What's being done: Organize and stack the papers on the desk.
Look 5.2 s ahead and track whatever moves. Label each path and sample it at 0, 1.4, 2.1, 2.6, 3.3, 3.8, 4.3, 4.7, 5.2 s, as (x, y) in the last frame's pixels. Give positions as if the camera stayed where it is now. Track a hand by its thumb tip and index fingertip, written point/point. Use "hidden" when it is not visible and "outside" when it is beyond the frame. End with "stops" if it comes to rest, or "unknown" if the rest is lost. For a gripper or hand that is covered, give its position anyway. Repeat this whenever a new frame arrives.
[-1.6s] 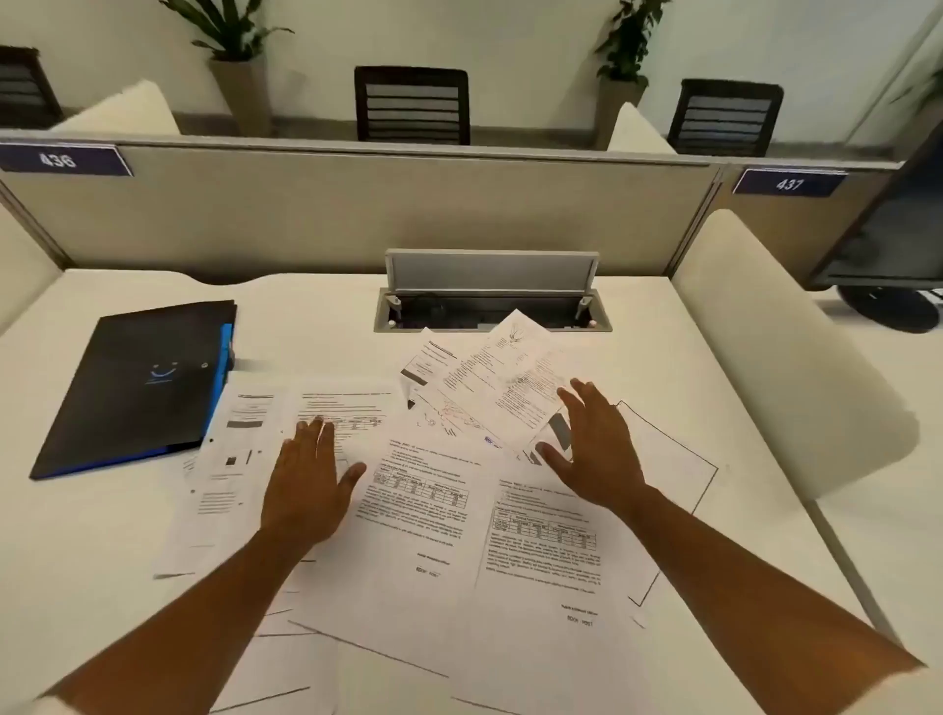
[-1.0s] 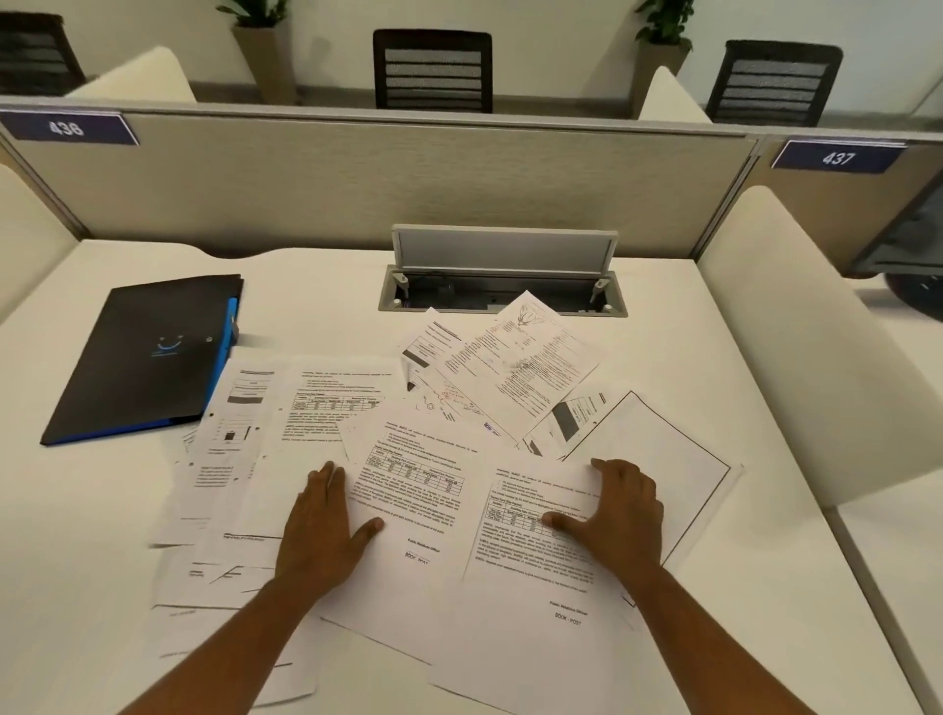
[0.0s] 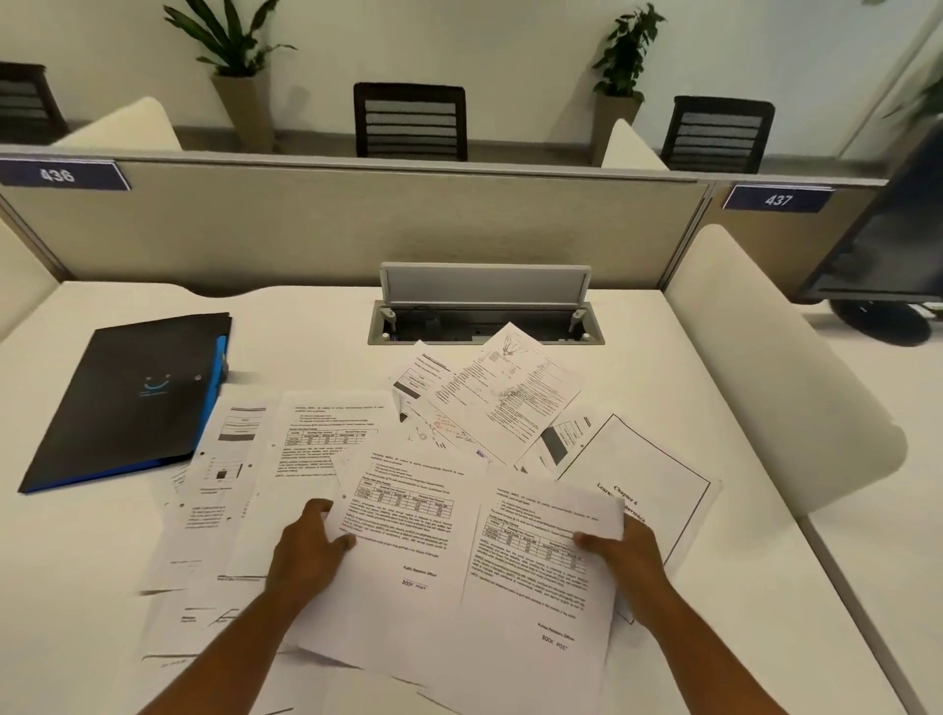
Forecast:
stack of printed papers topped by a letter with a table: (530, 590) (430, 545) (385, 538) (391, 469) (381, 447) (390, 447) (390, 469) (390, 443) (384, 438)
printed letter with a table: (386, 557) (324, 551) hidden hidden hidden hidden hidden hidden hidden
left hand: (355, 536)/(329, 506) (316, 533)/(316, 519) (328, 533)/(331, 504) (332, 477)/(325, 443) (325, 443)/(308, 419) (334, 463)/(325, 437) (328, 470)/(332, 448) (326, 459)/(325, 435) (336, 462)/(316, 426)
right hand: (574, 543)/(589, 523) (473, 470)/(481, 464) (444, 487)/(468, 468) (434, 443)/(450, 429) (437, 432)/(464, 403) (439, 458)/(452, 432) (440, 465)/(450, 443) (446, 459)/(452, 436) (432, 450)/(447, 422)

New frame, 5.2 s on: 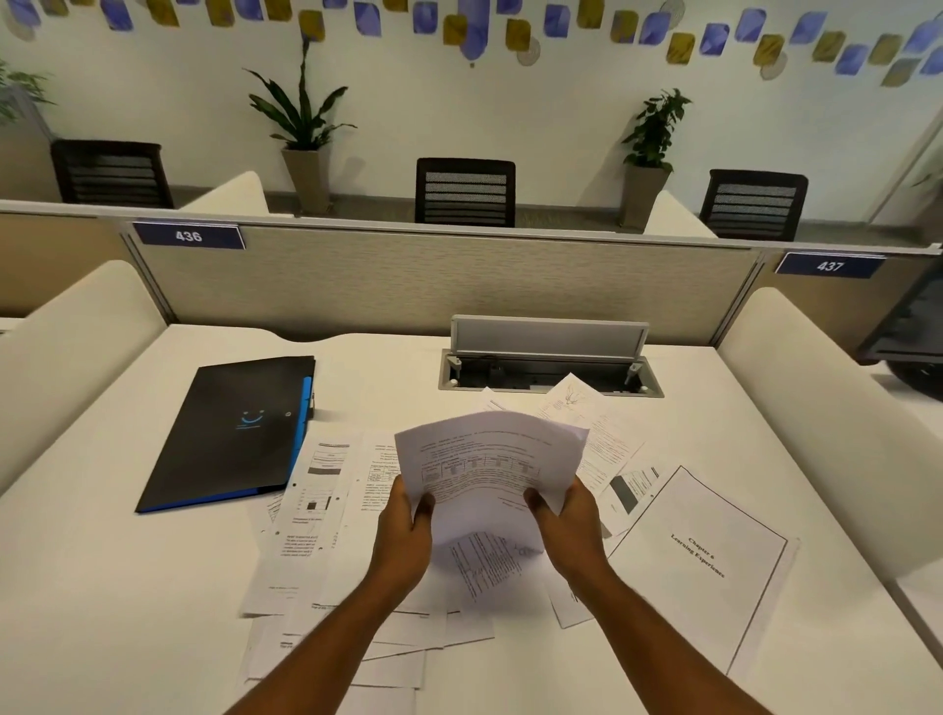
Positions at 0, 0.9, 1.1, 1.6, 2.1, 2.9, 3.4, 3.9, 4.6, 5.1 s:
stack of printed papers topped by a letter with a table: (488, 475) (542, 549) (556, 545) (569, 541) (540, 542) (477, 561) (469, 536) (467, 476) (476, 473) (492, 482)
sheet with handwritten notes: hidden (450, 523) (465, 521) (473, 528) (438, 523) (418, 503) hidden hidden hidden hidden
left hand: (437, 497)/(421, 461) (431, 525)/(417, 518) (438, 511)/(407, 488) (459, 524)/(433, 481) (410, 558)/(388, 531) (415, 535)/(400, 535) (410, 545)/(413, 514) (417, 480)/(409, 453) (424, 482)/(409, 455) (431, 497)/(416, 473)
right hand: (524, 490)/(537, 464) (582, 548)/(584, 529) (596, 546)/(598, 530) (609, 543)/(613, 531) (580, 544)/(583, 527) (524, 555)/(526, 530) (517, 540)/(533, 507) (513, 471)/(521, 456) (508, 499)/(527, 467) (529, 506)/(539, 485)

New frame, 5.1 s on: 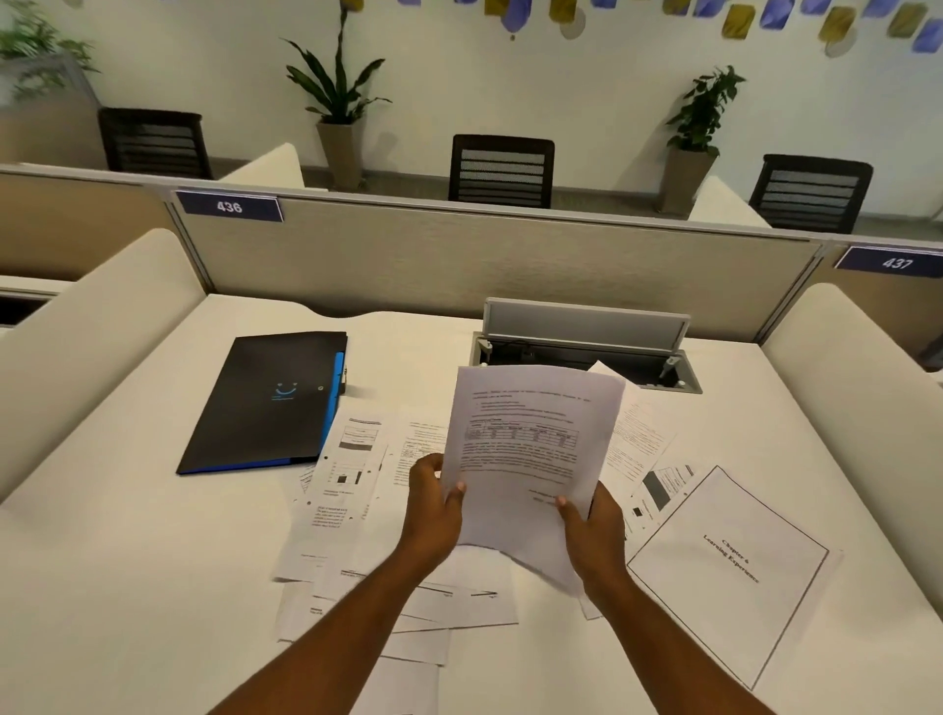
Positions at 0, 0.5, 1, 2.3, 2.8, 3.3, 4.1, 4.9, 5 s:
stack of printed papers topped by a letter with a table: (523, 469) (508, 500) (499, 507) (476, 509) (493, 449) (501, 465) (502, 470) (508, 539) (506, 541)
printed sheet with grey bar and small pictures: (336, 489) (336, 484) (338, 489) (399, 513) hidden hidden hidden hidden hidden
sheet with a bar chart: hidden hidden hidden (346, 493) (346, 493) (346, 493) (346, 493) (368, 495) (370, 495)
left hand: (461, 480)/(447, 456) (383, 521)/(333, 501) (388, 527)/(357, 502) (424, 533)/(410, 485) (444, 454)/(433, 428) (447, 440)/(436, 420) (449, 470)/(439, 440) (346, 520)/(301, 509) (348, 526)/(304, 508)
right hand: (560, 496)/(570, 475) (541, 526)/(545, 506) (533, 538)/(532, 514) (514, 500)/(538, 491) (529, 456)/(549, 437) (544, 453)/(568, 433) (549, 483)/(559, 458) (549, 549)/(546, 526) (547, 550)/(544, 528)

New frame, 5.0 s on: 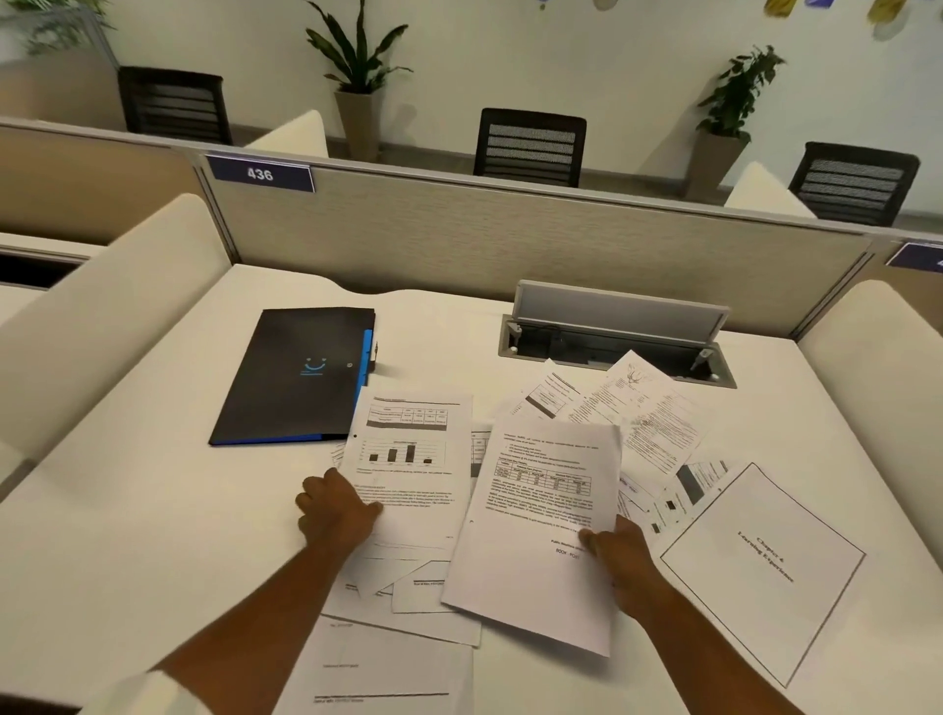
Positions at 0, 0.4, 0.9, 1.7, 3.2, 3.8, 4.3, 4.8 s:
stack of printed papers topped by a letter with a table: (539, 528) (532, 504) (521, 510) (496, 517) (538, 540) (634, 502) (609, 518) (543, 533)
sheet with a bar chart: (405, 475) (424, 490) (431, 513) (426, 505) hidden hidden hidden hidden
printed letter with a table: hidden (361, 471) (361, 471) (361, 471) (405, 479) (483, 453) (476, 529) (444, 518)
left hand: (381, 505)/(337, 484) (400, 507)/(387, 491) (417, 522)/(411, 503) (451, 502)/(430, 481) (399, 512)/(359, 506) (446, 479)/(428, 444) (445, 545)/(413, 507) (448, 534)/(432, 516)
right hand: (582, 539)/(579, 516) (571, 524)/(571, 504) (568, 522)/(562, 496) (533, 502)/(542, 482) (582, 538)/(578, 516) (657, 530)/(648, 508) (640, 542)/(635, 519) (584, 531)/(579, 508)

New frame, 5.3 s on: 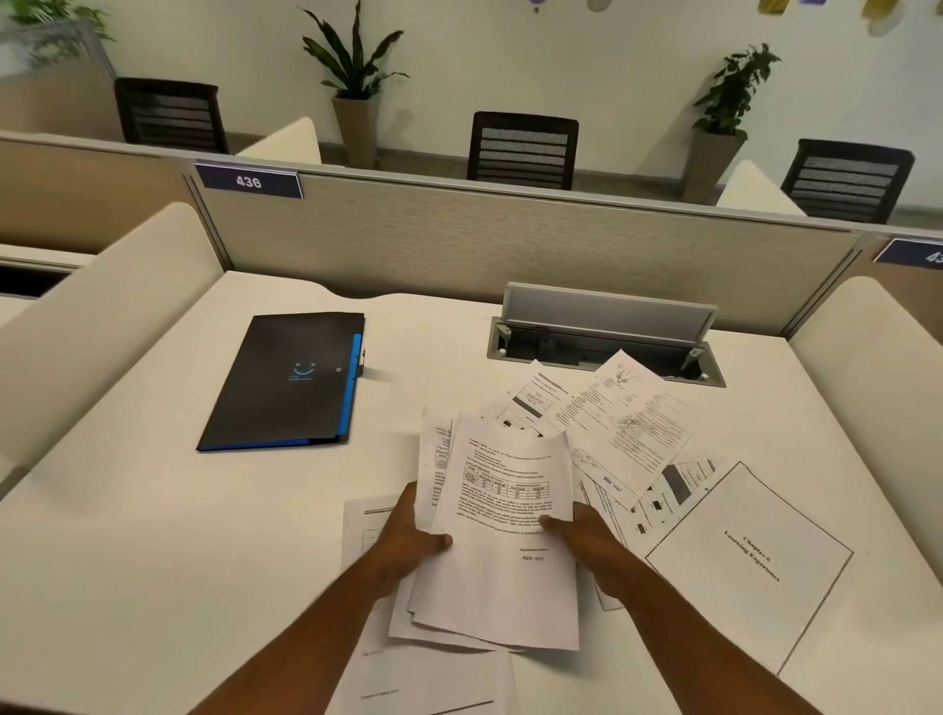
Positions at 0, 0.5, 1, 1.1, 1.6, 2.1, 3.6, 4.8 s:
stack of printed papers topped by a letter with a table: (498, 531) (508, 527) (515, 501) (519, 461) (523, 450) (527, 447) (504, 421) (496, 467)
left hand: (458, 539)/(437, 483) (469, 502)/(458, 474) (472, 475)/(472, 461) (473, 456)/(468, 436) (472, 422)/(457, 400) (483, 419)/(457, 393) (427, 413)/(409, 404) (431, 452)/(402, 433)
right hand: (540, 516)/(538, 505) (544, 517)/(543, 499) (555, 483)/(556, 460) (562, 462)/(571, 442) (567, 431)/(581, 413) (564, 428)/(613, 391) (619, 444)/(629, 418) (561, 472)/(571, 422)

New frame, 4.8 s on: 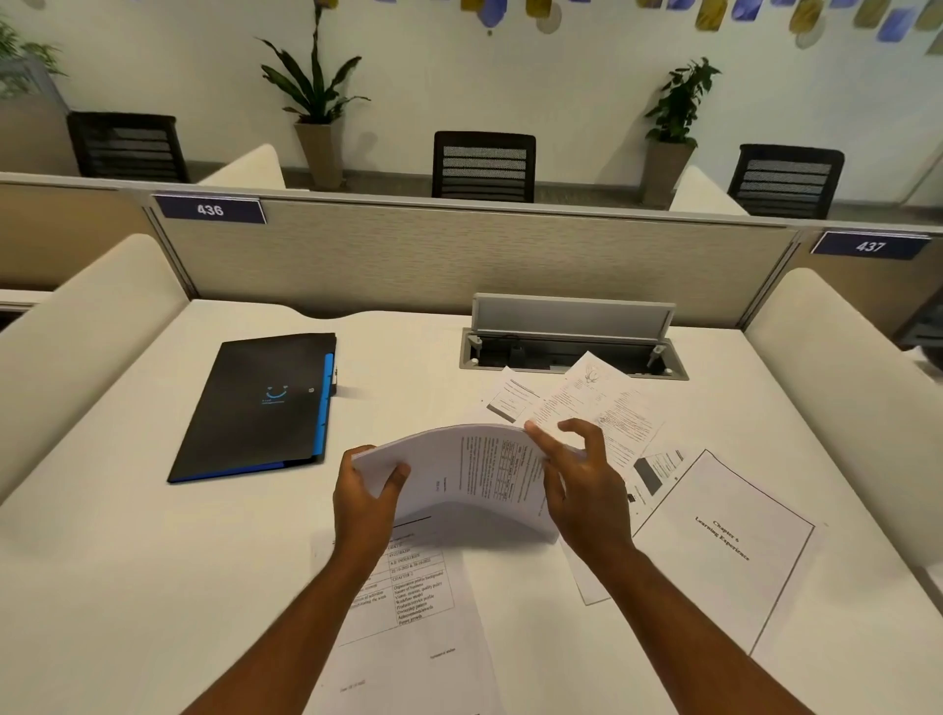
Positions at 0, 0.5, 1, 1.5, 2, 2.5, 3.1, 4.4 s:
stack of printed papers topped by a letter with a table: (469, 472) (477, 469) (475, 464) (483, 431) (495, 435) (493, 458) (523, 486) (461, 571)
printed form with black rule lines: (405, 616) (405, 616) (405, 616) (405, 616) (405, 616) (405, 616) (400, 640) (358, 607)
left hand: (404, 463)/(375, 446) (404, 459)/(384, 447) (404, 469)/(384, 456) (428, 468)/(413, 457) (437, 413)/(425, 389) (445, 476)/(437, 450) (433, 576)/(397, 536) (367, 540)/(365, 537)
right hand: (531, 472)/(538, 423) (536, 469)/(554, 448) (542, 483)/(555, 461) (533, 460)/(542, 438) (546, 437)/(552, 417) (536, 477)/(544, 452) (564, 507)/(568, 493) (504, 574)/(502, 557)

